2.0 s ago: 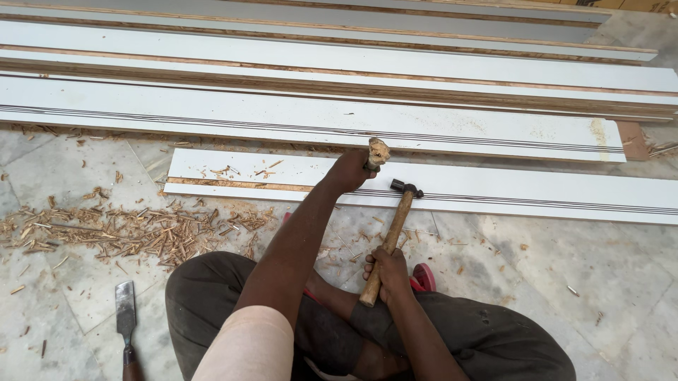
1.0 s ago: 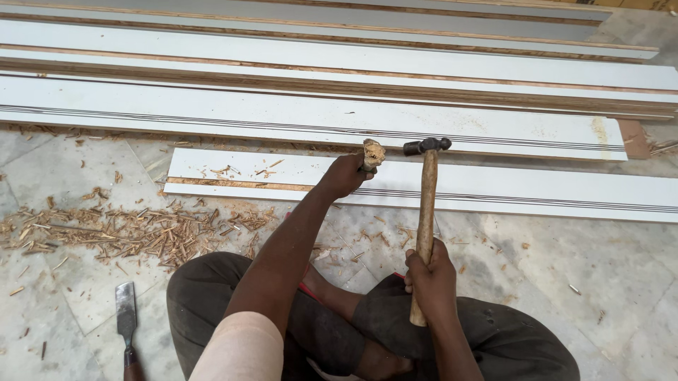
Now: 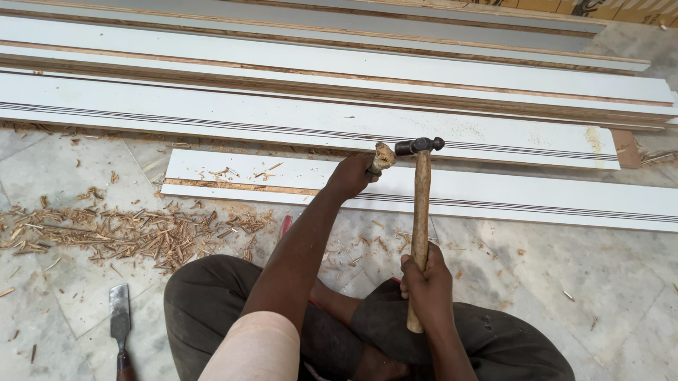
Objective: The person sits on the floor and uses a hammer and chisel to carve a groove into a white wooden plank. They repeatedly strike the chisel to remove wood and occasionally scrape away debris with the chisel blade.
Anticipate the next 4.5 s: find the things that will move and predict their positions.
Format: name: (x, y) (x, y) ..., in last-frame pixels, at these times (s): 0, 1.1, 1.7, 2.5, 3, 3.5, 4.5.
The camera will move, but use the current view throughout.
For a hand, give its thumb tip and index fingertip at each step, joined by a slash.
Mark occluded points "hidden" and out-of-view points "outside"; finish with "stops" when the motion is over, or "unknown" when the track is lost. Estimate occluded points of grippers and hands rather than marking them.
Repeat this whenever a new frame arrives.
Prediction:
ball-peen hammer with wooden handle: (421, 218) (436, 223) (464, 216) (422, 242) (469, 223) (468, 217) (396, 242)
chisel with frayed wooden handle: (375, 167) (378, 169) (377, 179) (376, 189) (373, 175) (373, 176) (331, 188)
left hand: (377, 178)/(376, 172) (379, 180)/(377, 174) (375, 188)/(372, 181) (366, 194)/(366, 191) (369, 186)/(367, 179) (370, 186)/(366, 180) (328, 186)/(328, 185)
right hand: (404, 257)/(412, 245) (430, 255)/(437, 249) (447, 257)/(452, 250) (414, 268)/(419, 263) (442, 252)/(444, 244) (443, 249)/(445, 241) (387, 263)/(390, 263)

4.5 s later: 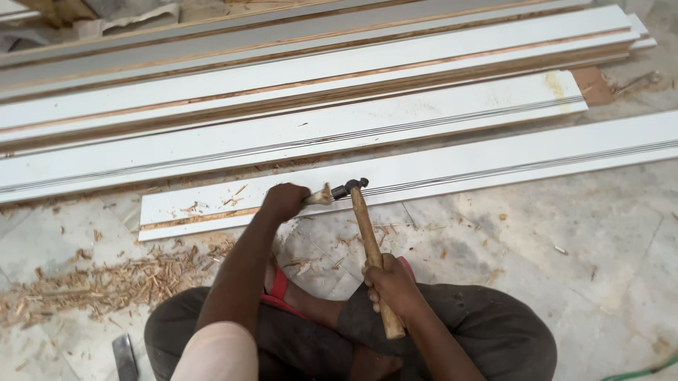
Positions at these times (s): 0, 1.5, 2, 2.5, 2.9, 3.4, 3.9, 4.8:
ball-peen hammer with wooden handle: (371, 243) (387, 218) (376, 216) (374, 222) (396, 222) (384, 221) (376, 223) (355, 205)
chisel with frayed wooden handle: (309, 200) (314, 189) (313, 188) (322, 188) (336, 181) (306, 183) (302, 184) (309, 188)
left hand: (305, 198)/(306, 198) (322, 192)/(323, 187) (322, 191)/(323, 187) (329, 193)/(319, 193) (339, 191)/(334, 184) (315, 187)/(313, 184) (311, 188)/(313, 185) (315, 194)/(317, 190)
right hand: (364, 267)/(369, 266) (381, 257)/(386, 249) (386, 265)/(398, 242) (379, 273)/(392, 253) (386, 263)/(391, 255) (378, 263)/(383, 255) (374, 266)/(379, 259) (363, 252)/(375, 231)

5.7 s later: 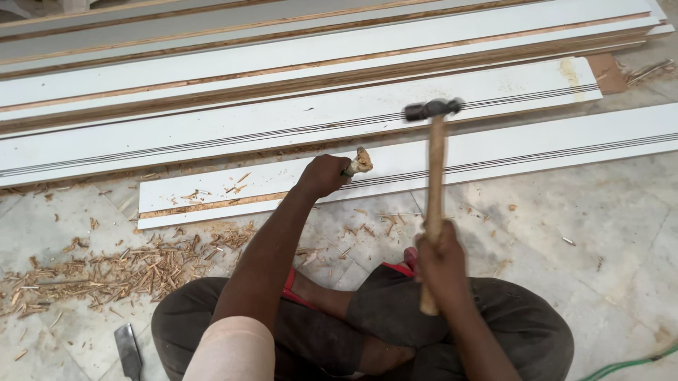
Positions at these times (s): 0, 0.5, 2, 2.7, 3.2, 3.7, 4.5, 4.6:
ball-peen hammer with wooden handle: (434, 193) (392, 227) (470, 183) (478, 188) (403, 221) stops
chisel with frayed wooden handle: (350, 169) (341, 182) (345, 171) (347, 173) (347, 172) (344, 174) (309, 156) (325, 156)
left hand: (349, 181)/(345, 174) (336, 186)/(335, 182) (347, 182)/(344, 175) (348, 184)/(343, 176) (348, 183)/(344, 175) (344, 184)/(340, 177) (318, 164)/(312, 161) (333, 163)/(328, 160)
right hand: (414, 240)/(420, 233) (389, 257)/(395, 255) (439, 233)/(441, 220) (449, 234)/(451, 221) (397, 252)/(399, 249) (393, 247)/(398, 246) (389, 238)/(390, 238) (390, 238)/(391, 239)

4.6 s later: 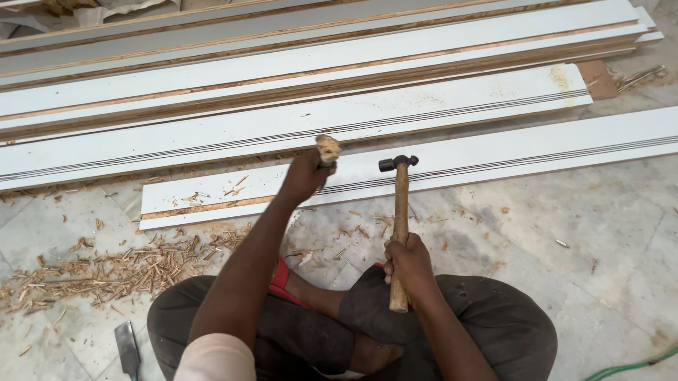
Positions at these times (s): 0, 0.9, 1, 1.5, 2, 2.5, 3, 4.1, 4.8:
ball-peen hammer with wooden handle: (402, 221) (394, 222) (394, 222) (396, 202) (428, 169) (419, 193) (445, 198) (400, 228) (436, 214)
chisel with frayed wooden handle: (325, 163) (340, 169) (339, 169) (340, 171) (342, 169) (344, 171) (354, 178) stops
left hand: (333, 170)/(329, 167) (348, 175)/(341, 170) (348, 175)/(341, 168) (348, 176)/(341, 170) (349, 176)/(344, 167) (350, 182)/(343, 176) (357, 187)/(352, 180) (355, 188)/(354, 182) (353, 192)/(351, 184)
right hand: (387, 242)/(389, 243) (383, 245)/(387, 246) (382, 245)/(386, 245) (388, 246)/(396, 238) (427, 236)/(435, 233) (416, 244)/(424, 236) (426, 243)/(430, 236) (388, 254)/(395, 255) (412, 242)/(417, 243)

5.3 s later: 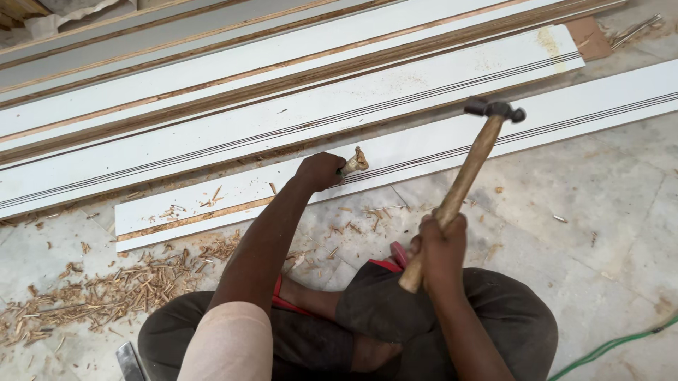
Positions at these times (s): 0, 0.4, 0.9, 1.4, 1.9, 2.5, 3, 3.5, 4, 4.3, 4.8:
ball-peen hammer with wooden handle: (464, 182) (422, 198) (400, 202) (404, 202) (391, 180) (407, 167) (411, 178) (402, 197) (428, 189) (405, 192) (405, 189)
chisel with frayed wooden handle: (346, 168) (321, 173) (314, 158) (311, 161) (314, 162) (317, 164) (333, 161) (335, 161) (345, 162) (333, 159) (333, 163)
left hand: (339, 182)/(338, 173) (316, 180)/(316, 172) (323, 162)/(312, 156) (321, 165)/(312, 155) (320, 167)/(317, 155) (322, 168)/(319, 153) (336, 169)/(335, 152) (336, 171)/(338, 152) (343, 172)/(340, 166) (336, 168)/(333, 162) (334, 170)/(332, 163)
right hand: (418, 224)/(422, 223) (404, 232)/(408, 229) (388, 234)/(392, 230) (392, 231)/(395, 229) (383, 240)/(390, 225) (391, 239)/(403, 221) (390, 234)/(400, 223) (384, 238)/(394, 232) (405, 227)/(410, 219) (390, 233)/(393, 222) (389, 230)/(392, 221)

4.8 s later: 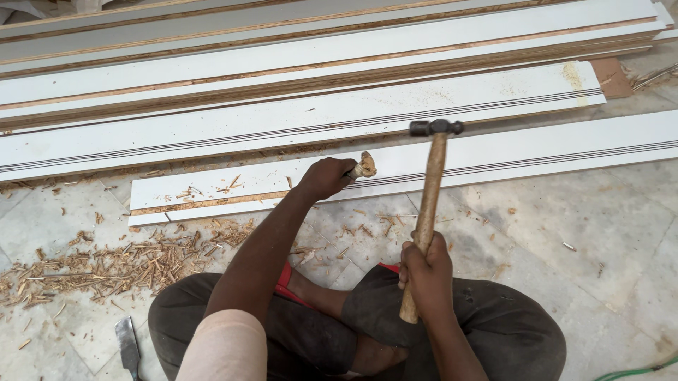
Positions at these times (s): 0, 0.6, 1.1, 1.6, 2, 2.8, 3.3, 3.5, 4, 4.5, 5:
ball-peen hammer with wooden handle: (428, 206) (448, 205) (457, 201) (411, 213) (390, 222) (423, 207) (395, 220) (401, 215) (410, 207) (402, 244) (422, 274)
chisel with frayed wooden handle: (354, 173) (354, 174) (347, 173) (346, 173) (323, 174) (345, 171) (347, 172) (346, 171) (317, 177) (266, 161) (280, 169)
left hand: (354, 179)/(353, 172) (351, 183)/(352, 175) (348, 182)/(349, 172) (346, 183)/(347, 172) (325, 180)/(324, 174) (347, 179)/(344, 170) (347, 180)/(344, 169) (346, 181)/(345, 170) (318, 185)/(316, 177) (280, 165)/(280, 157) (293, 172)/(295, 164)
right hand: (408, 244)/(411, 236) (419, 246)/(424, 237) (427, 244)/(432, 232) (395, 252)/(400, 247) (382, 255)/(386, 254) (404, 243)/(407, 235) (389, 255)/(396, 251) (388, 252)/(392, 247) (396, 247)/(401, 243) (391, 267)/(394, 269) (418, 316)/(419, 306)

